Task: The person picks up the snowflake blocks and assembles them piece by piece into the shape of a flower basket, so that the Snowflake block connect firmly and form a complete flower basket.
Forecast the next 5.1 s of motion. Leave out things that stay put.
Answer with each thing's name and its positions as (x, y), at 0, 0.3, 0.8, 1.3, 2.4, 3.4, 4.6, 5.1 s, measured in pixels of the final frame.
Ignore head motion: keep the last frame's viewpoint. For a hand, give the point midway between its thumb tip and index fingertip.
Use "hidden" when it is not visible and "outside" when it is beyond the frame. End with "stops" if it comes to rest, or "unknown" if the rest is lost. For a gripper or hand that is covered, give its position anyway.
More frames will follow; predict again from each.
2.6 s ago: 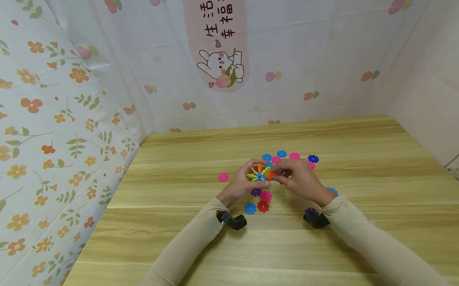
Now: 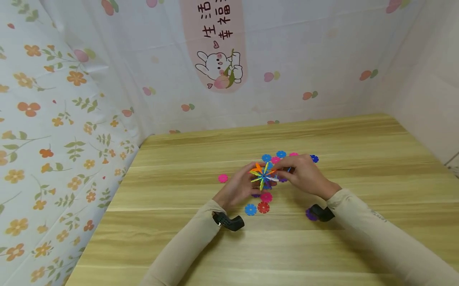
red snowflake block: hidden hidden (303, 174) (303, 173) (277, 167) (276, 171) (260, 161) (258, 160)
purple snowflake block: (283, 179) (283, 179) (283, 179) (283, 179) (283, 179) hidden (282, 176) (280, 170)
right hand: (278, 173) (287, 167) (305, 175) (304, 175) (280, 166) (280, 169) (285, 178) (285, 170)

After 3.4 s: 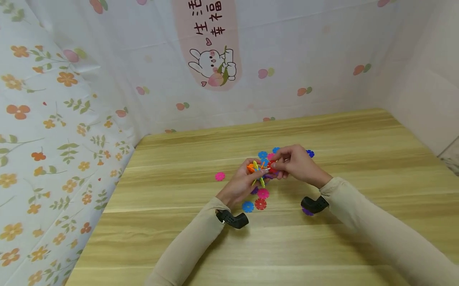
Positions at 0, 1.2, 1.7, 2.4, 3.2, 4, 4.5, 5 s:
multicolored snowflake block assembly: (258, 172) (254, 172) (251, 171) (254, 172) (256, 174) (249, 170) stops
red snowflake block: (271, 168) (256, 159) (253, 158) (257, 159) (260, 160) (247, 156) (243, 160) (241, 160)
purple snowflake block: hidden (277, 173) (276, 166) (270, 162) (268, 167) (257, 159) (254, 160) (251, 157)
left hand: (267, 166) (258, 166) (256, 164) (259, 164) (263, 166) (255, 163) stops
right hand: (275, 166) (281, 174) (280, 166) (272, 161) (271, 154) (283, 162) (288, 166) (286, 165)

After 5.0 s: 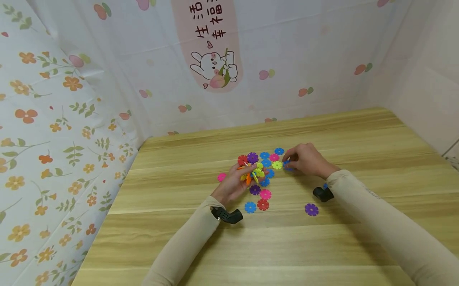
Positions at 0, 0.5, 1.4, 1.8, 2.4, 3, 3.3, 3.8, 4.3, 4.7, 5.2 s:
red snowflake block: (242, 160) (245, 162) (250, 161) (249, 160) (244, 169) (243, 167) (241, 168) (241, 168) (244, 169) (244, 169) (239, 169)
purple snowflake block: (252, 158) (256, 159) (260, 160) (260, 160) (250, 163) (249, 161) (248, 161) (248, 161) (250, 162) (249, 163) (238, 158)
light blue snowflake block: (288, 165) (271, 163) (271, 167) (269, 167) (263, 161) (260, 159) (259, 159) (258, 159) (260, 160) (259, 161) (247, 153)
yellow snowflake block: (277, 165) (277, 165) (277, 165) (277, 165) (277, 165) (280, 165) (278, 163) (273, 162) (270, 166) (269, 167) (258, 155)
left hand: (260, 164) (261, 165) (268, 168) (267, 168) (264, 171) (265, 169) (263, 168) (265, 169) (268, 168) (267, 169) (249, 161)
right hand: (288, 165) (274, 161) (273, 167) (274, 163) (284, 166) (284, 165) (281, 162) (276, 161) (273, 164) (271, 165) (270, 188)

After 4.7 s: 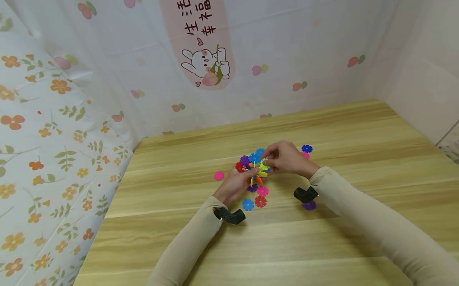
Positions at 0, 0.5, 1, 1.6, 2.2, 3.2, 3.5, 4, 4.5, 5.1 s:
red snowflake block: (240, 167) (234, 168) (235, 172) (236, 174) (240, 177) (246, 178) (239, 179) (237, 174) (241, 179) (244, 180)
purple snowflake block: (245, 160) (233, 156) (234, 164) (234, 164) (234, 164) (240, 163) (233, 165) (235, 167) (237, 172) (240, 175)
light blue snowflake block: (255, 158) (242, 151) (237, 152) (236, 155) (240, 157) (245, 156) (238, 159) (234, 156) (231, 161) (235, 162)
yellow snowflake block: (265, 164) (253, 152) (248, 150) (246, 151) (251, 154) (256, 153) (248, 155) (243, 151) (238, 156) (241, 156)
pink snowflake block: (263, 191) (263, 191) (262, 191) (270, 173) (263, 158) (265, 160) (258, 158) (252, 152) stops
light blue snowflake block: (266, 170) (266, 170) (266, 170) (266, 170) (266, 170) (266, 170) (266, 170) (266, 170) (273, 170) (262, 157)
left hand: (263, 166) (244, 159) (245, 157) (247, 160) (255, 164) (261, 161) (251, 164) (245, 160) (246, 159) (254, 161)
right hand: (266, 162) (266, 185) (265, 191) (272, 172) (265, 155) (266, 157) (270, 160) (268, 171) (273, 168) (264, 156)

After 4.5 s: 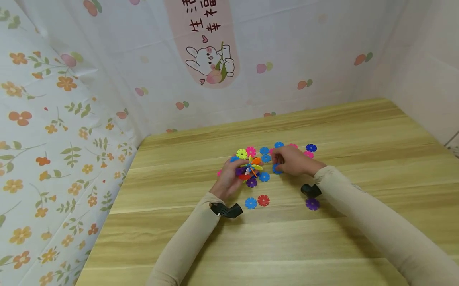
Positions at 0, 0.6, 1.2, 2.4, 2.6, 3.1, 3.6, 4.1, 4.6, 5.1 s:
red snowflake block: (245, 177) (248, 178) (251, 181) (252, 176) stops
light blue snowflake block: (235, 160) (238, 161) (242, 162) (237, 168) (237, 169) hidden hidden hidden (236, 165) (236, 164)
light blue snowflake block: (277, 168) (266, 156) (268, 160) (254, 153) (255, 154) stops
pink snowflake block: (309, 155) (309, 155) (309, 155) (309, 155) (306, 154) (307, 154) (309, 159) (292, 162) (269, 161) (267, 160)
left hand: (250, 158) (258, 160) (262, 159) (246, 157) (248, 158) (250, 153) (253, 157) stops
right hand: (277, 167) (268, 155) (268, 152) (308, 155) (309, 157) (308, 156) (312, 160) (294, 160) (272, 158) (271, 157)

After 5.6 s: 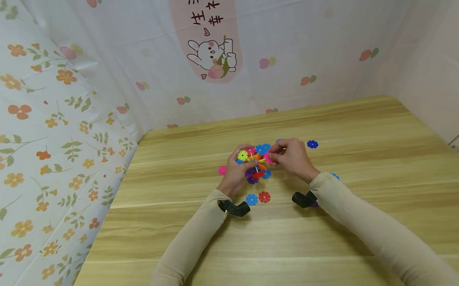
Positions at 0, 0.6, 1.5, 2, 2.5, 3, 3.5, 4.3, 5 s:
red snowflake block: (258, 175) (254, 169) (261, 168) (260, 158) (263, 156) (263, 157) (262, 159) (264, 160) (264, 163)
purple snowflake block: (250, 173) (245, 169) (251, 171) (254, 168) (257, 166) (258, 167) (255, 168) (257, 168) (258, 171)
light blue snowflake block: (240, 162) (234, 159) (241, 168) (245, 167) (249, 169) (248, 170) (245, 170) (247, 170) (249, 173)
pink snowflake block: (251, 152) (245, 151) (243, 153) (241, 154) (239, 156) (237, 158) (237, 156) stops
light blue snowflake block: (260, 149) (253, 147) (251, 148) (242, 145) (240, 146) (241, 147) (241, 146) (243, 147) (244, 148)
pink snowflake block: (269, 158) (261, 153) (261, 152) (252, 143) (250, 143) (251, 144) (251, 144) (253, 145) (254, 146)
red snowflake block: hidden hidden (296, 148) (296, 153) (296, 153) (297, 155) (281, 149) (264, 148) (262, 151)
left hand: (260, 154) (253, 151) (249, 152) (250, 156) (255, 155) (256, 155) (255, 153) (256, 154) (258, 156)
right hand: (271, 156) (281, 152) (296, 152) (297, 154) (298, 152) (300, 156) (283, 148) (267, 147) (265, 149)

